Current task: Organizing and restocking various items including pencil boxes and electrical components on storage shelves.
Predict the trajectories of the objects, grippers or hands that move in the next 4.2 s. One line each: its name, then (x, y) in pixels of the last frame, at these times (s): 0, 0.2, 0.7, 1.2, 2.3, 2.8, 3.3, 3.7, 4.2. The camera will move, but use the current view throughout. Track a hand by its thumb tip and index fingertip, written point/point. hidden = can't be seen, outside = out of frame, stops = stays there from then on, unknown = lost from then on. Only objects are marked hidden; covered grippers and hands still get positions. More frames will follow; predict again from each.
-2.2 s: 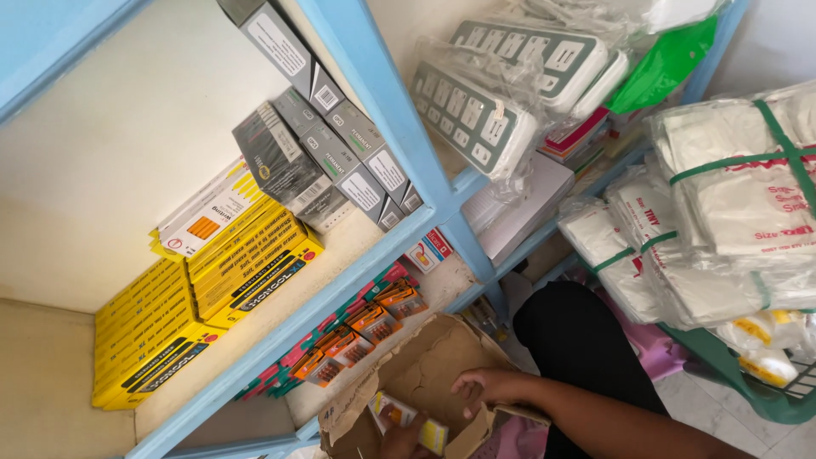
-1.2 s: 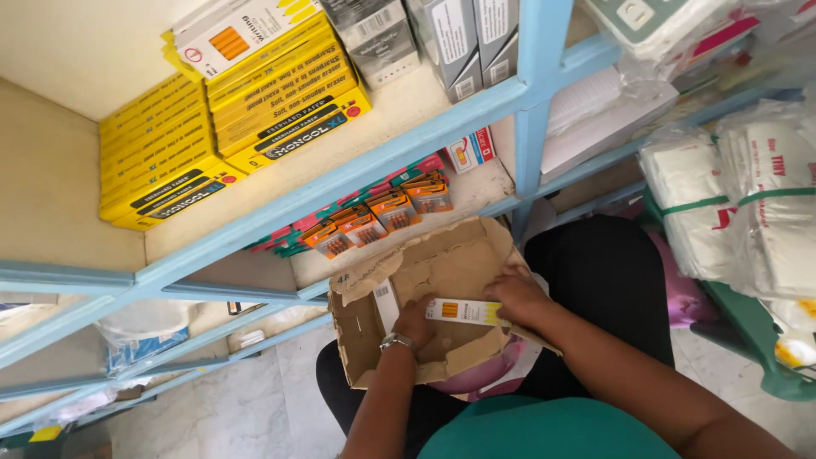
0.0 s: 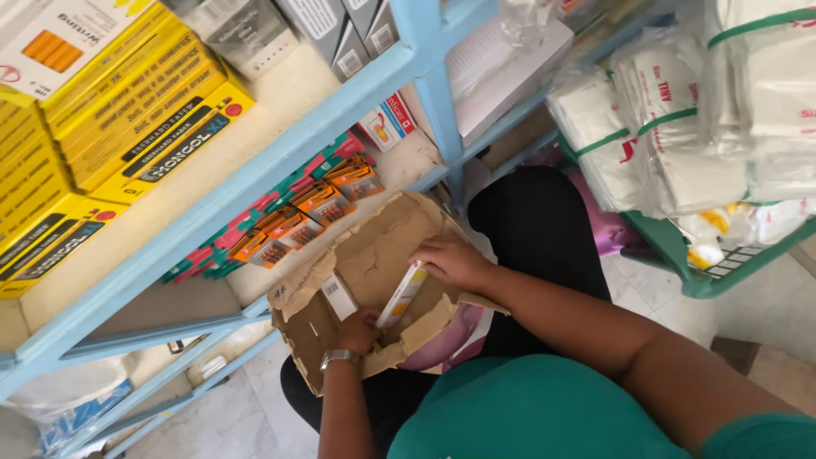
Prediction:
white and yellow pencil box: (403, 295) (406, 282) (403, 274) (390, 265) (101, 152) (66, 83) (64, 56) (49, 41) (43, 38)
left hand: (383, 333)/(380, 320) (379, 317)/(371, 305) (348, 311)/(350, 300) (327, 301)/(324, 291) (7, 232)/outside outside (5, 113)/outside outside outside
right hand: (424, 270)/(415, 262) (434, 251)/(430, 233) (451, 236)/(447, 220) (448, 239)/(443, 219) (178, 99)/(142, 78) (121, 4)/outside outside outside outside

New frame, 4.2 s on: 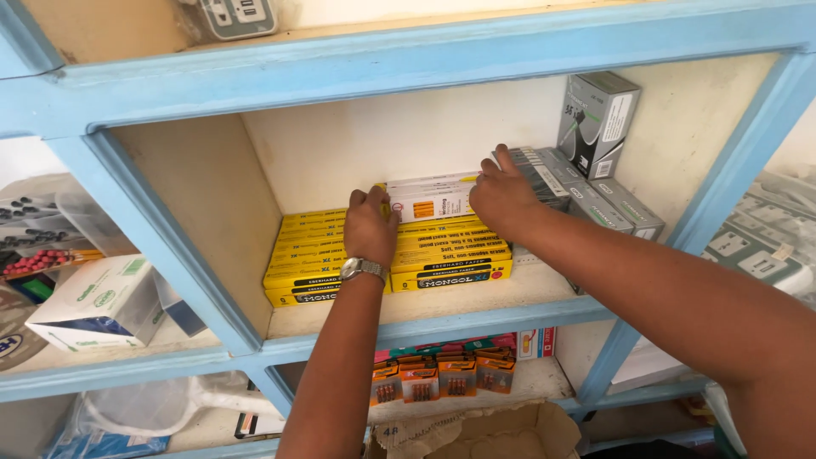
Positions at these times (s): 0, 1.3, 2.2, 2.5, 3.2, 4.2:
white and yellow pencil box: (431, 204) (439, 209) (445, 214) stops
left hand: (397, 210)/(385, 200) (436, 243)/(435, 212) outside/(506, 450) outside outside outside
right hand: (487, 199)/(490, 199) (500, 216)/(474, 192) (534, 432)/(543, 433) outside outside outside/(522, 442)

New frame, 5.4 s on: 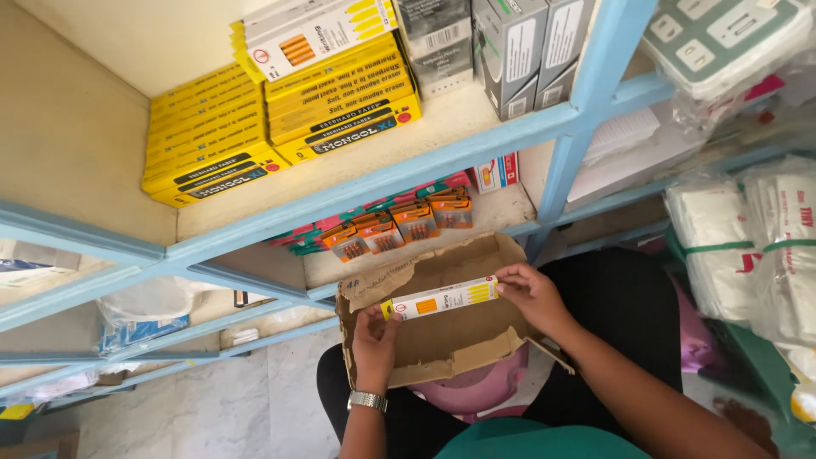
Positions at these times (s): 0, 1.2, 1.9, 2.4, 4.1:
white and yellow pencil box: (440, 301) (360, 196) (278, 45) (287, 36) hidden
left hand: (398, 316)/(383, 308) (344, 243)/(302, 216) (259, 101)/(218, 62) (276, 90)/(222, 46) unknown
right hand: (499, 287)/(498, 276) (483, 210)/(503, 144) (359, 108)/(368, 36) (339, 96)/(374, 31) outside

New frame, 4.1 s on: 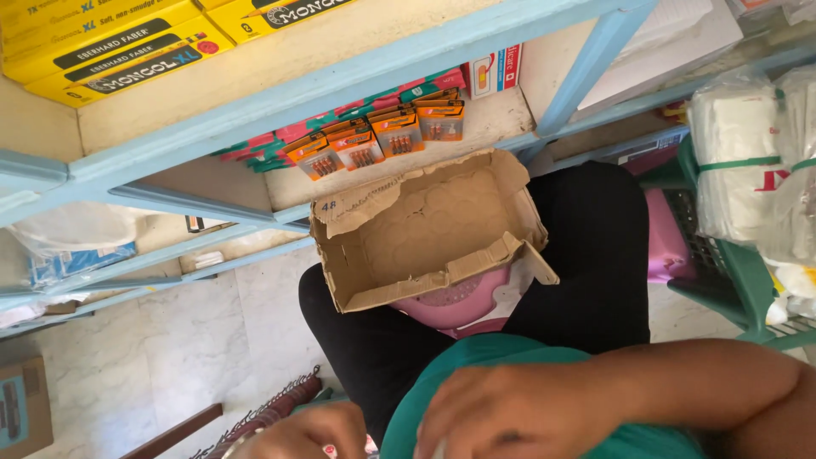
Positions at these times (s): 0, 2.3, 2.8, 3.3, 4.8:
torn brown cardboard box: (427, 229) (427, 229) (427, 229) (427, 229) (616, 209)
white cloth: hidden (659, 318) (586, 283) (481, 335) hidden
right hand: outside (728, 293)/(719, 276) (644, 293)/(640, 265) (556, 317)/(570, 283) outside/(796, 326)

